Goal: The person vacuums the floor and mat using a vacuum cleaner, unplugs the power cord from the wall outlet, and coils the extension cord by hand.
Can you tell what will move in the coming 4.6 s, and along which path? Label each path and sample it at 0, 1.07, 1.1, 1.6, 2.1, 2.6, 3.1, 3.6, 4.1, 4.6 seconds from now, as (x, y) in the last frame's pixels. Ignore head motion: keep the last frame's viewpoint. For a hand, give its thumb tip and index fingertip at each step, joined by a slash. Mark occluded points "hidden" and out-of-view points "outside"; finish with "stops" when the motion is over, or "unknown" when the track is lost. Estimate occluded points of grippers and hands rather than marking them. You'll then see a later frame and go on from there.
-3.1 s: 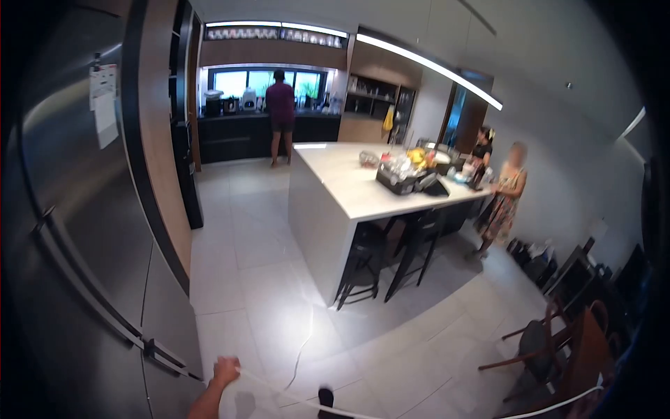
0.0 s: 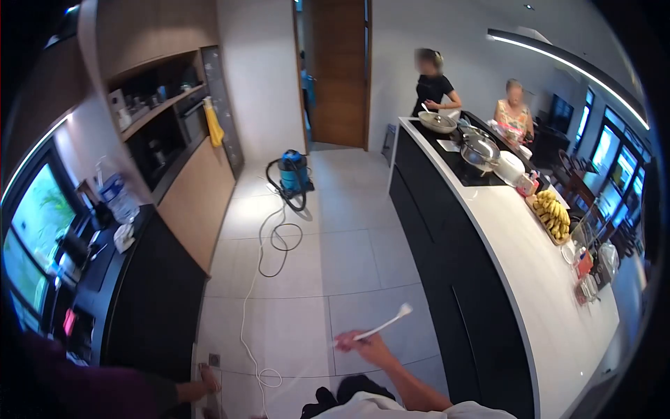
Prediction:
white extension cord with power strip: hidden (304, 206) (303, 204) (274, 174) (265, 175) (272, 152) (272, 183) (266, 187) stops
black vacuum power cord with plug: (281, 243) (281, 243) (281, 243) (281, 243) (281, 243) (281, 243) (282, 232) (269, 238) (265, 244) (255, 240)

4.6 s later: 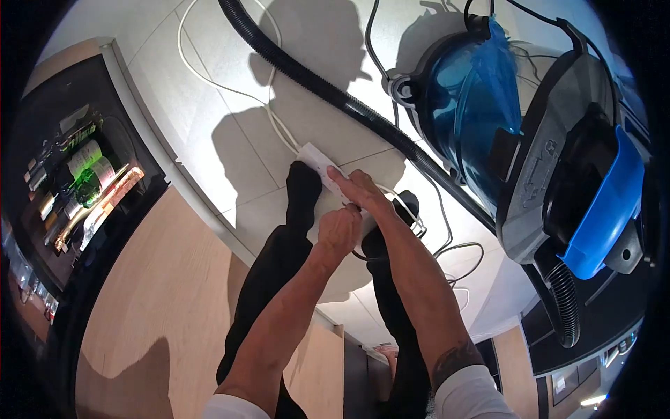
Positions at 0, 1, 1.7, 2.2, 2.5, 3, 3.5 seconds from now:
white extension cord with power strip: (330, 175) (363, 200) (411, 403) hidden hidden hidden hidden
black vacuum power cord with plug: (358, 239) (321, 244) (457, 276) stops
left hand: (357, 221)/(352, 221) (328, 228)/(324, 230) (243, 275)/(248, 258) unknown
right hand: (330, 170)/(349, 188) (362, 187)/(372, 203) outside unknown

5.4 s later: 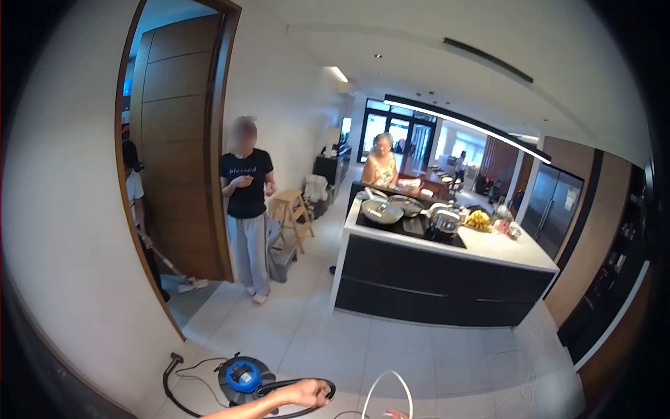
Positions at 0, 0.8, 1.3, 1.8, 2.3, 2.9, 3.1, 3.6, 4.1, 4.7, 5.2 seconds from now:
white extension cord with power strip: hidden (393, 379) (379, 397) (368, 407) (357, 415) outside outside outside outside outside outside

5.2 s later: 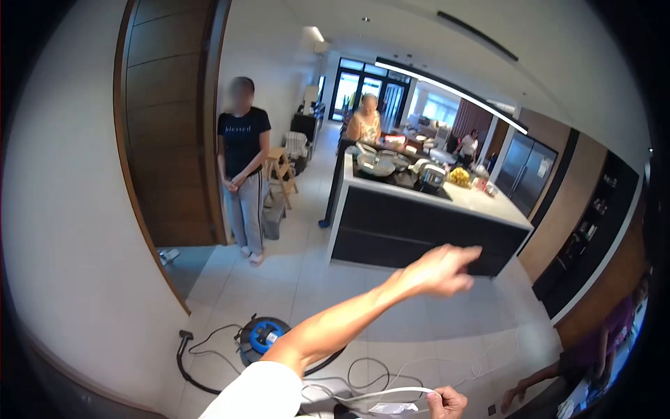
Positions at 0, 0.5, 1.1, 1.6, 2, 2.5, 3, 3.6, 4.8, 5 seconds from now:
white extension cord with power strip: (396, 396) (429, 369) (459, 340) (448, 355) (442, 350) (434, 342) (434, 358) (455, 381) (508, 322) (485, 333)

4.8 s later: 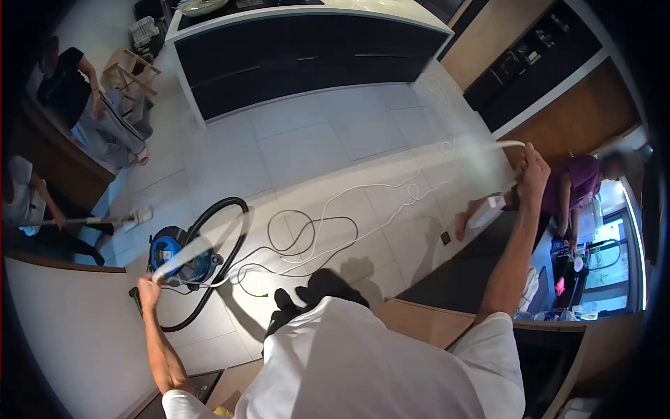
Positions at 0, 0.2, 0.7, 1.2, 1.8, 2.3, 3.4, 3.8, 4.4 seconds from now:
white extension cord with power strip: (408, 180) (371, 195) (417, 183) (457, 171) (543, 128) (520, 154) (450, 166) (427, 188) (493, 149)
left hand: (158, 273)/(159, 283) (175, 281)/(173, 289) (395, 201)/(400, 192) (383, 228)/(367, 233) (417, 185)/(405, 163) (463, 198)/(462, 199) (353, 219)/(347, 218) (418, 178)/(412, 174) (321, 279)/(320, 281)
right hand: (524, 143)/(518, 152) (502, 145)/(499, 159) (425, 155)/(425, 166) (513, 144)/(513, 140) (549, 120)/(548, 123) (560, 125)/(561, 138) (471, 146)/(474, 155) (423, 170)/(417, 176) (551, 99)/(549, 103)

